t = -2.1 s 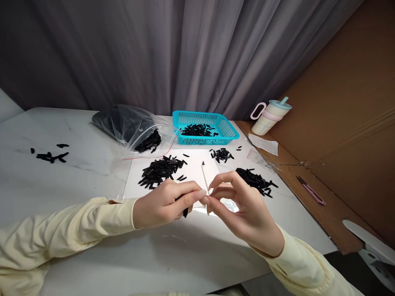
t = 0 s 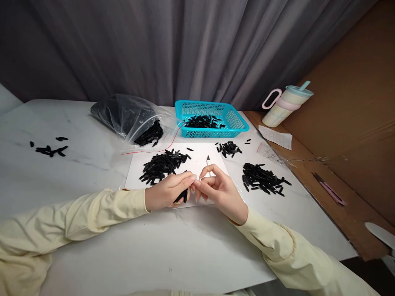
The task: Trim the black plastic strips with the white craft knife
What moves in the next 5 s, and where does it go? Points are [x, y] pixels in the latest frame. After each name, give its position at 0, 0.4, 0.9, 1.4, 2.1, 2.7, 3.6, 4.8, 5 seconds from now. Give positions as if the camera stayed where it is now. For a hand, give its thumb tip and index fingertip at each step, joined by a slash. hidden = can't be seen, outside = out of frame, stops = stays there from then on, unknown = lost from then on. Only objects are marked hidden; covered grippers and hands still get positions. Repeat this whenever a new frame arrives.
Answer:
left hand: [197, 176]/[192, 191] [195, 168]/[196, 180] [195, 175]/[192, 180] [195, 178]/[194, 179] [194, 177]/[194, 178] stops
right hand: [195, 180]/[204, 178] [181, 194]/[193, 196] [189, 187]/[192, 194] [193, 189]/[197, 192] [192, 185]/[194, 190] [194, 181]/[197, 190] [193, 182]/[194, 194] [192, 181]/[194, 197] [193, 181]/[196, 198]

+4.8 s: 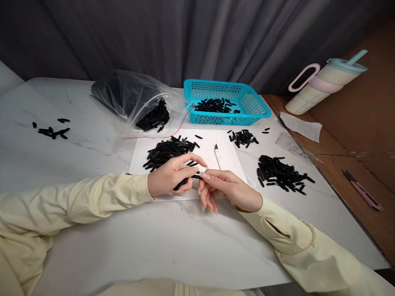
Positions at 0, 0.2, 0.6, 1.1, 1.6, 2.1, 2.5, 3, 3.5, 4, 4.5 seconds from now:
black plastic strip: [197, 177] [197, 176] [199, 176] [198, 176] [197, 174] [197, 174] [198, 176] [196, 178] [205, 174] stops
left hand: [199, 168]/[204, 169] [201, 167]/[205, 169] [201, 168]/[206, 170] [200, 167]/[208, 170] [202, 165]/[207, 167] [201, 166]/[205, 165] [202, 169]/[205, 165] [202, 161]/[205, 165] [209, 169]/[201, 176] [208, 168]/[200, 178] [207, 163]/[199, 179]
right hand: [201, 173]/[202, 191] [201, 173]/[204, 192] [202, 171]/[204, 192] [201, 170]/[204, 192] [202, 173]/[201, 185] [202, 176]/[200, 184] [199, 182]/[197, 183] [202, 177]/[203, 185] [208, 177]/[209, 184] [205, 182]/[206, 184] [208, 179]/[208, 185]

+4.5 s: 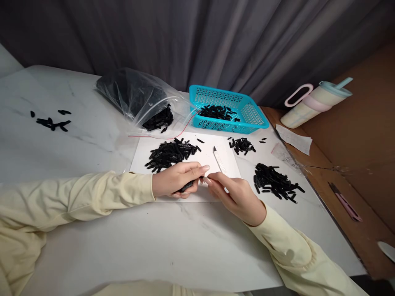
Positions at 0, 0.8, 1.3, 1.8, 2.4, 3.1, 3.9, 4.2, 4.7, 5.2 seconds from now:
handful of black plastic strips: [186, 187] [184, 185] [185, 183] [185, 183] [185, 178] [179, 172] [183, 173] [181, 177] [174, 168] [172, 167]
black plastic strip: [204, 178] [206, 177] [204, 176] [204, 176] [223, 149] hidden hidden hidden hidden hidden
black plastic strip: hidden hidden hidden hidden hidden hidden [202, 167] [199, 174] [196, 176] [196, 176]
left hand: [210, 167]/[201, 181] [214, 172]/[198, 180] [208, 165]/[196, 177] [208, 167]/[198, 176] [205, 160]/[201, 171] [198, 156]/[190, 169] [205, 158]/[197, 172] [205, 160]/[194, 172] [197, 158]/[179, 164] [197, 153]/[180, 162]
right hand: [210, 182]/[209, 188] [208, 183]/[210, 189] [208, 181]/[212, 192] [208, 181]/[211, 191] [226, 154]/[230, 165] [191, 170]/[193, 172] [205, 169]/[203, 173] [203, 176]/[200, 169] [201, 177]/[201, 174] [189, 194]/[178, 187]

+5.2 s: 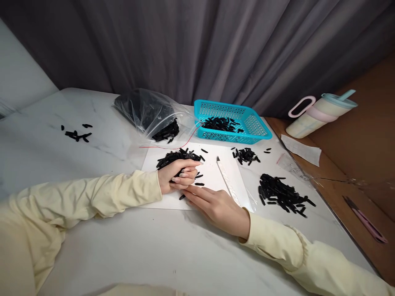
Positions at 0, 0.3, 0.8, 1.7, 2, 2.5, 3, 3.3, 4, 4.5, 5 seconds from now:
handful of black plastic strips: [178, 175] [181, 177] [187, 172] [189, 176] hidden hidden hidden hidden [189, 177] stops
black plastic strip: [183, 197] [184, 193] [201, 184] [205, 182] [205, 182] [205, 182] [206, 182] stops
left hand: [200, 163]/[184, 171] [204, 163]/[187, 173] [210, 174]/[198, 175] [208, 176]/[201, 186] [207, 176]/[200, 186] [207, 177]/[200, 187] [205, 179]/[201, 187] [206, 178]/[200, 185] [207, 178]/[202, 183] [207, 180]/[203, 182] [207, 178]/[202, 186]
right hand: [193, 202]/[182, 195] [195, 199]/[184, 197] [207, 183]/[204, 184] [212, 183]/[210, 179] [212, 183]/[210, 179] [212, 182]/[211, 179] [212, 186]/[211, 178] [213, 186]/[210, 177] [213, 186]/[211, 177] [213, 187]/[211, 178] [213, 190]/[212, 178]

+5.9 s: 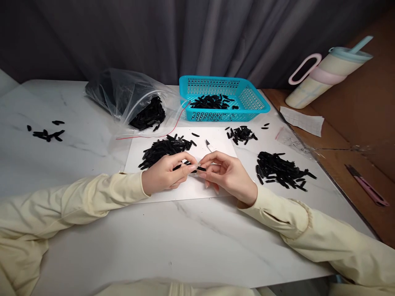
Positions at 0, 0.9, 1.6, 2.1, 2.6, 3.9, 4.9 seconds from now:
black plastic strip: hidden hidden hidden hidden [176, 167] [195, 178] [195, 179]
left hand: [196, 167]/[195, 170] [193, 151]/[188, 164] [188, 148]/[185, 157] [185, 157]/[182, 155] [187, 159]/[188, 163] [198, 171]/[199, 164] [194, 171]/[197, 166]
right hand: [196, 172]/[201, 165] [231, 84]/[245, 94] [164, 179]/[169, 181] [174, 167]/[176, 171] [169, 175]/[183, 170] [201, 178]/[204, 183] [194, 185]/[196, 191]

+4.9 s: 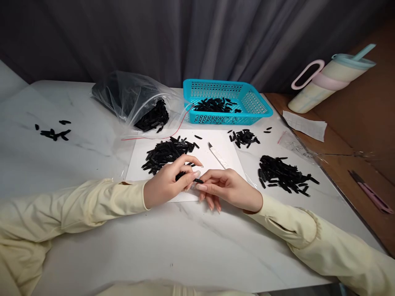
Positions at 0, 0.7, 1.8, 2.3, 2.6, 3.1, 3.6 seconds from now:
right hand: [197, 187]/[199, 193] [199, 183]/[200, 195] [198, 186]/[194, 194] [198, 186]/[198, 199] [198, 187]/[197, 198] [199, 187]/[193, 194] [198, 190]/[191, 190]

